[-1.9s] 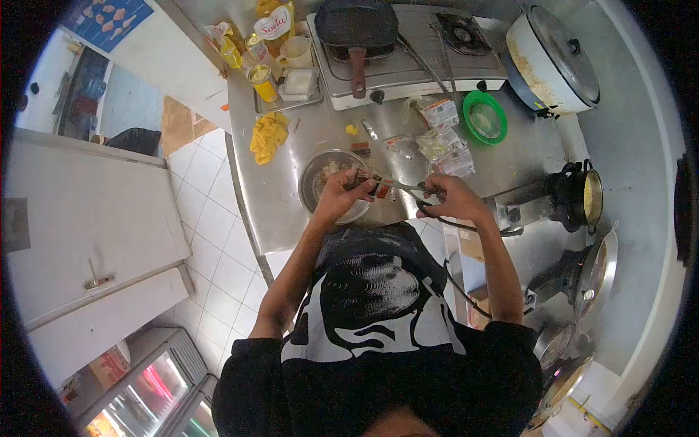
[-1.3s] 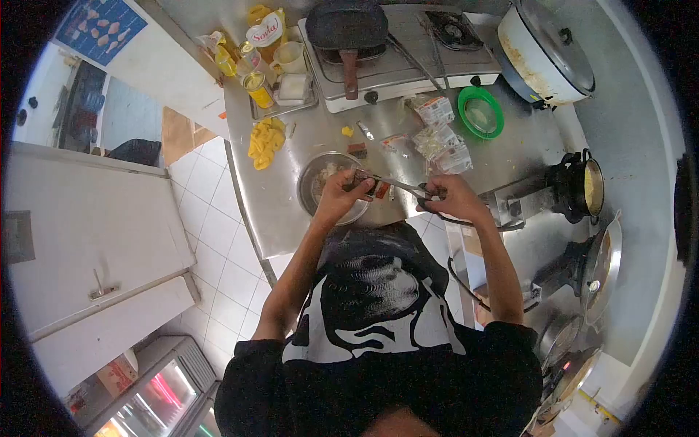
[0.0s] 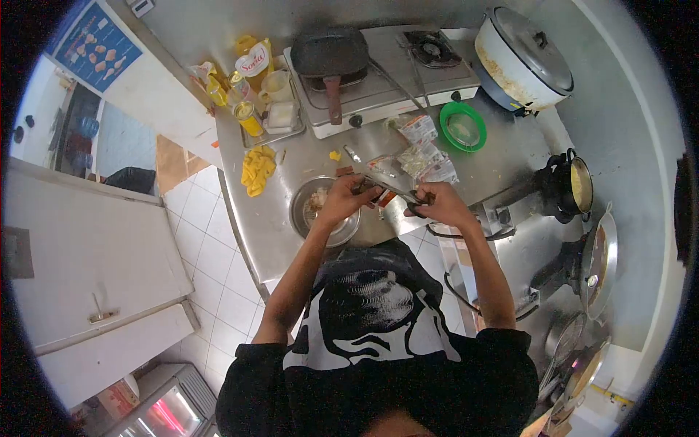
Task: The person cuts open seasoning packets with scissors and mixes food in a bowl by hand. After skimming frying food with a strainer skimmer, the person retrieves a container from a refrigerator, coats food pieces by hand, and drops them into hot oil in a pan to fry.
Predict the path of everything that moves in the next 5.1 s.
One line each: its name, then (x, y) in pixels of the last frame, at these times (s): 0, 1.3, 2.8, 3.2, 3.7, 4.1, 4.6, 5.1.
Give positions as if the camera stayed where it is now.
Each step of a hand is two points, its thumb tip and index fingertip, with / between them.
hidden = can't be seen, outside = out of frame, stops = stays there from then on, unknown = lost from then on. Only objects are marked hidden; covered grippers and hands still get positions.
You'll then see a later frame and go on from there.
black-handled scissors: (402, 196) (394, 194) (391, 208) stops
red and brown seasoning packet: (377, 193) (364, 189) (320, 210) (326, 214) (323, 215) (327, 214) (328, 211) (347, 192)
left hand: (379, 190)/(379, 188) (365, 188)/(364, 186) (320, 210)/(323, 215) (319, 214)/(323, 219) (316, 214)/(315, 219) (320, 216)/(324, 219) (327, 211)/(330, 217) (334, 211)/(337, 220)
right hand: (413, 212)/(428, 203) (403, 199)/(411, 193) (324, 203)/(328, 209) (322, 208)/(327, 211) (318, 203)/(324, 201) (327, 205)/(329, 209) (327, 205)/(329, 210) (352, 184)/(352, 183)

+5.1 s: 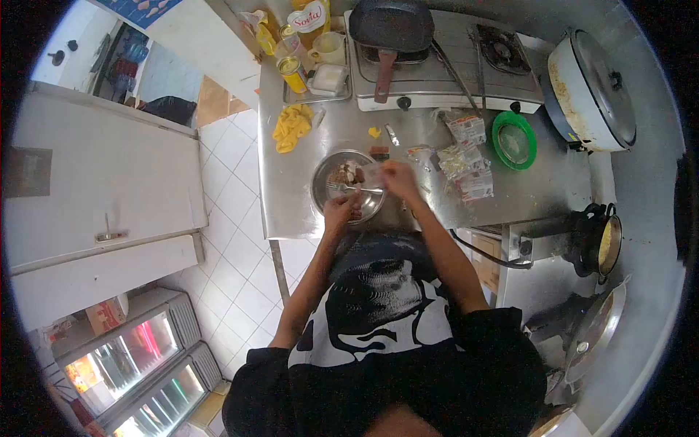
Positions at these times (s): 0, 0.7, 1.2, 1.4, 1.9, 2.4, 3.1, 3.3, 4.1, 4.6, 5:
red and brown seasoning packet: (375, 174) (439, 177) stops
red and brown seasoning packet: hidden (389, 163) (367, 186) (368, 186) (370, 194) (393, 193) (442, 308) (469, 318) (514, 357) (508, 344) (492, 344)
small mesh strainer skimmer: hidden hidden hidden hidden (540, 390) (540, 390) (540, 390) (540, 390) (573, 404) (588, 351) (593, 333)
left hand: (355, 192)/(357, 201) (331, 197)/(336, 198) (362, 185)/(366, 180) (365, 189)/(368, 191) (371, 202)/(375, 194) (365, 196)/(374, 183) (443, 309)/(444, 302) (472, 319)/(471, 314) (519, 355)/(517, 353) (510, 343)/(510, 340) (495, 342)/(494, 340)
right hand: (381, 169)/(382, 167) (393, 153)/(400, 151) (377, 185)/(380, 186) (385, 193)/(400, 185) (379, 206)/(387, 210) (405, 220)/(401, 223) (476, 341)/(479, 333) (533, 413)/(535, 413) outside (572, 384)/(574, 382) (571, 376)/(576, 369)

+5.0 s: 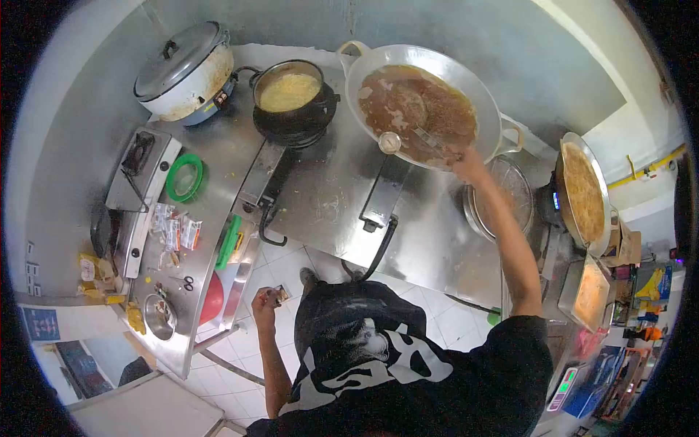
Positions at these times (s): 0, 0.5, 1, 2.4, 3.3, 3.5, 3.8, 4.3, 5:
red and brown seasoning packet: (277, 295) (282, 289) (292, 279) (295, 269) (267, 277) (271, 282) (272, 278) (291, 241) (372, 291)
small mesh strainer skimmer: (416, 107) (393, 105) (515, 127) (507, 91) (382, 89) (409, 88) (532, 128) (507, 202) (507, 202)
left hand: (275, 292)/(275, 291) (276, 286)/(277, 285) (289, 274)/(288, 274) (292, 264)/(291, 264) (262, 272)/(262, 272) (267, 277)/(267, 276) (270, 274)/(270, 272) (287, 236)/(286, 234) (369, 287)/(368, 287)
right hand: (450, 162)/(446, 149) (455, 169)/(453, 156) (557, 216)/(562, 200) (554, 170)/(553, 155) (441, 149)/(439, 136) (477, 164)/(477, 147) (558, 246)/(565, 224) (521, 264)/(521, 260) (537, 281)/(532, 279)

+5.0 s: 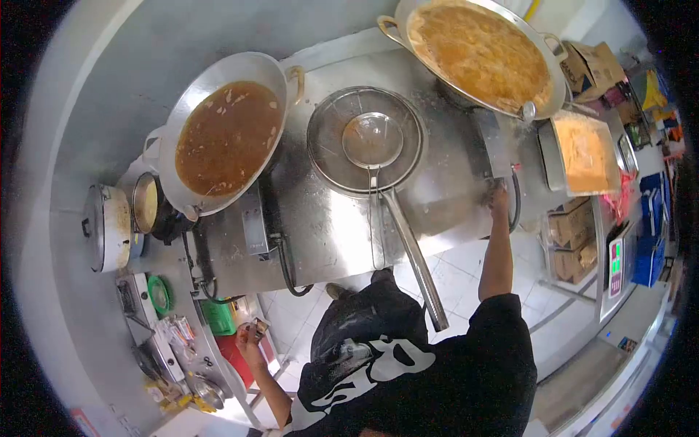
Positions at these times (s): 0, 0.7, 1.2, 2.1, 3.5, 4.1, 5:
red and brown seasoning packet: (258, 328) (262, 341) (257, 344) (228, 369) (245, 387) (238, 382) (226, 369)
small mesh strainer skimmer: (372, 141) (372, 141) (368, 143) (254, 78) (271, 93) (363, 146) (261, 97)
left hand: (252, 327)/(252, 327) (259, 338)/(259, 339) (253, 343)/(253, 342) (224, 370)/(225, 368) (240, 387)/(242, 386) (235, 384)/(236, 382) (222, 370)/(222, 369)
right hand: (498, 183)/(492, 183) (504, 177)/(492, 186) (370, 249)/(386, 243) (262, 146)/(267, 135) (325, 220)/(338, 208) (420, 208)/(429, 202) (264, 134)/(268, 128)

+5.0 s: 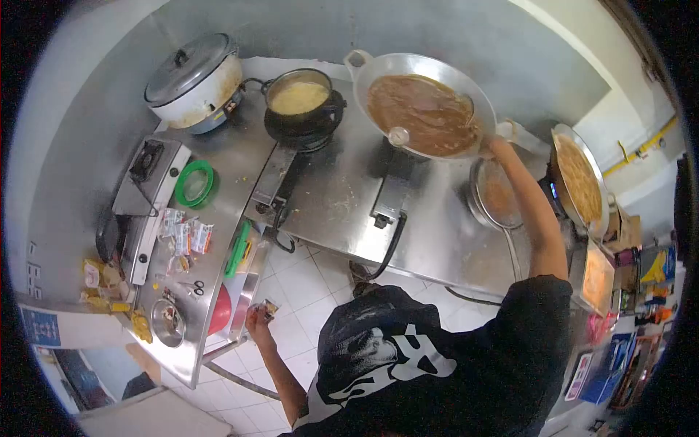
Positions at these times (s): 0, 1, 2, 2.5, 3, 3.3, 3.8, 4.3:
black-handled scissors: (194, 287) (194, 287) (194, 287) (178, 291) (150, 301) (148, 294) (150, 286) (150, 282)
red and brown seasoning packet: (268, 309) (254, 344) (178, 332) (154, 343) (138, 330) (137, 320) (136, 310) (135, 304)
small mesh strainer skimmer: (459, 113) (493, 102) hidden hidden hidden hidden hidden hidden
left hand: (261, 307)/(260, 306) (249, 343)/(249, 343) (178, 333)/(178, 332) (152, 343)/(155, 341) (137, 329)/(138, 326) (135, 320)/(136, 315) (135, 309)/(137, 307) (133, 302)/(135, 300)
right hand: (485, 140)/(487, 139) (520, 199)/(517, 200) (197, 292)/(194, 286) (177, 295)/(180, 291) (151, 303)/(143, 290) (148, 299)/(145, 286) (155, 285)/(148, 274) (156, 281)/(149, 268)

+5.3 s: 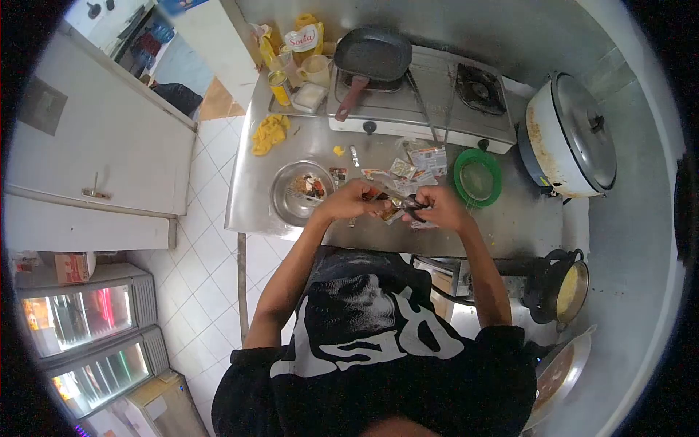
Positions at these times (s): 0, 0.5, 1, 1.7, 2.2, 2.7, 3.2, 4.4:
red and brown seasoning packet: (388, 208) (361, 233) (271, 228) (288, 187) (300, 185) (296, 188) (290, 186) (305, 185)
left hand: (386, 207)/(388, 203) (364, 235)/(362, 231) (272, 227)/(271, 226) (286, 183)/(291, 183) (295, 191)/(298, 193) (292, 188)/(295, 191) (284, 183)/(291, 191) (297, 194)/(301, 199)
right hand: (411, 214)/(428, 207) (414, 209)/(421, 206) (314, 211)/(319, 212) (336, 189)/(342, 182) (303, 184)/(304, 189) (306, 181)/(304, 188) (289, 184)/(289, 187) (302, 190)/(307, 196)

